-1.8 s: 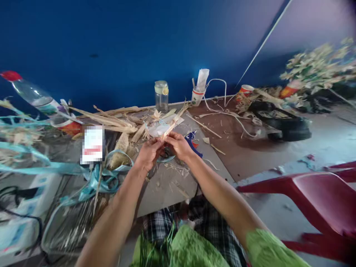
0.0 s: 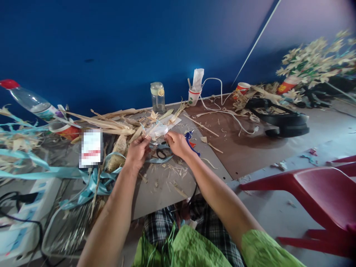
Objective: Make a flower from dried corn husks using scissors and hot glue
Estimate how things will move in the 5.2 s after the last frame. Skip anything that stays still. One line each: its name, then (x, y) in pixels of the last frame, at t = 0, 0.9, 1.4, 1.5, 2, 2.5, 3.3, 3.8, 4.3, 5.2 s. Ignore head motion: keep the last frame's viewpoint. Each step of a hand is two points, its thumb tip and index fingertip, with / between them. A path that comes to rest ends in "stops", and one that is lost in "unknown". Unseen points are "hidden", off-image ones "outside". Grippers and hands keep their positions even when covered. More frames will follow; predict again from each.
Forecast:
pale corn husk strip: (148, 132) (140, 129) (138, 128) (138, 128) (139, 128) (137, 129) (135, 128) (132, 129) (128, 129) (127, 130)
black-handled scissors: (162, 152) (162, 152) (159, 152) (159, 152) (158, 151) (163, 147) (164, 146) (164, 143) (160, 152) (156, 153)
light blue ribbon piece: (160, 160) (160, 160) (160, 160) (160, 160) (160, 160) (160, 160) (160, 165) (155, 170) stops
left hand: (152, 136)/(149, 140) (147, 134)/(142, 138) (144, 133)/(139, 139) (144, 133)/(139, 140) (144, 134)/(140, 141) (143, 134)/(139, 139) (141, 133)/(137, 139) (141, 132)/(136, 140) (136, 131)/(133, 140) (133, 131)/(132, 140)
right hand: (166, 136)/(166, 142) (163, 136)/(167, 143) (162, 154)/(163, 151) (163, 154)/(164, 152) (160, 151)/(160, 142) (167, 150)/(164, 144) (167, 149)/(161, 145) (167, 146)/(158, 143) (160, 155)/(152, 152) (154, 160)/(149, 153)

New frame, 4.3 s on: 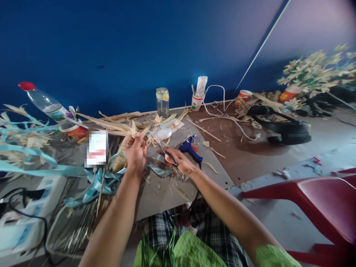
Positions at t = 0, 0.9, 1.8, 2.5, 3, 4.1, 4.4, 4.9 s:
pale corn husk strip: (135, 131) (134, 132) (142, 134) (146, 137) (146, 137) (138, 137) stops
black-handled scissors: (165, 154) (161, 155) (165, 148) (172, 142) (183, 141) (164, 164) stops
light blue ribbon piece: (161, 171) (161, 171) (162, 169) (164, 161) (168, 159) (167, 179) stops
left hand: (143, 133)/(139, 141) (140, 132)/(138, 141) (152, 134)/(151, 138) (163, 141)/(160, 146) (165, 142)/(161, 147) (157, 137)/(152, 144) (156, 138)/(153, 144) (157, 139)/(155, 144)
right hand: (165, 156)/(157, 154) (159, 161)/(154, 155) (161, 154)/(159, 147) (167, 150)/(171, 138) (178, 137)/(180, 136) (168, 161)/(168, 169) (165, 161)/(166, 162) (158, 153)/(159, 149)

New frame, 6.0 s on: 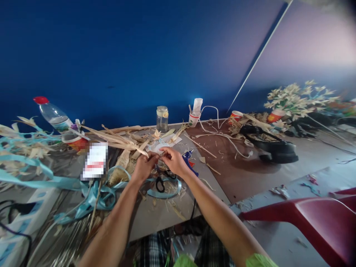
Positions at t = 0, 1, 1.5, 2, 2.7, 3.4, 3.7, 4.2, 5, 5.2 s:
right hand: (161, 157)/(158, 150) (165, 154)/(166, 158) (167, 151)/(168, 155) (169, 150)/(171, 155) (164, 155)/(162, 154) (164, 154)/(163, 157) (165, 153)/(165, 158) (167, 151)/(166, 155) (165, 153)/(166, 157) (165, 154)/(163, 154)

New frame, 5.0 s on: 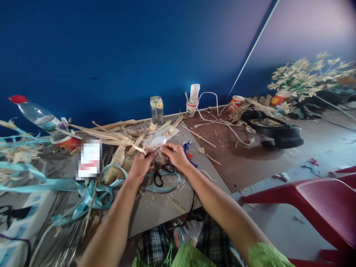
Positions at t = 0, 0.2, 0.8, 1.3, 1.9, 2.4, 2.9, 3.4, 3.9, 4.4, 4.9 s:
pale corn husk strip: (140, 149) (138, 149) (137, 149) (138, 149) (139, 150) (141, 150) (144, 151) (147, 156) (144, 155) (149, 160) (151, 156)

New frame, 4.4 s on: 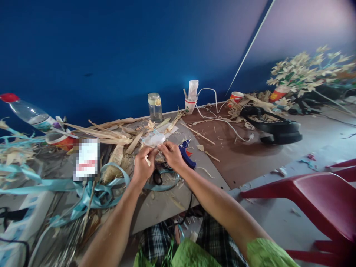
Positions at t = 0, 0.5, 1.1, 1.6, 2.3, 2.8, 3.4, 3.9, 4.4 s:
pale corn husk strip: (147, 159) (149, 155) (142, 155) (136, 154) (127, 153) (127, 153) (129, 152) (124, 153) (120, 153)
right hand: (158, 144)/(163, 151) (158, 143)/(163, 151) (159, 143)/(159, 148) (154, 169)/(156, 167) (160, 140)/(153, 134) (154, 142)/(152, 143) (158, 139)/(157, 142) (155, 151)/(154, 153) (155, 167)/(158, 165)

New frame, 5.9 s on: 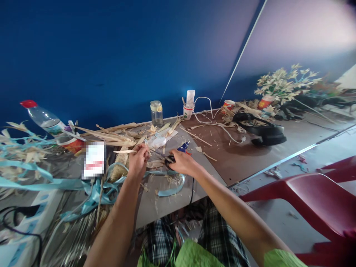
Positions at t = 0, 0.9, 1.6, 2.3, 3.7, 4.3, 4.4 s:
black-handled scissors: (166, 158) (161, 152) (162, 153) (163, 156) (163, 167) stops
left hand: (149, 146)/(146, 148) (151, 147)/(149, 146) (150, 149)/(149, 148) (147, 144)/(143, 144) (153, 146)/(152, 144) (156, 147)/(154, 146) (157, 147)/(154, 145)
right hand: (169, 163)/(169, 154) (158, 159)/(156, 157) (161, 160)/(157, 157) (163, 162)/(166, 159) (155, 144)/(153, 148) (154, 144)/(156, 151) (154, 145)/(157, 151)

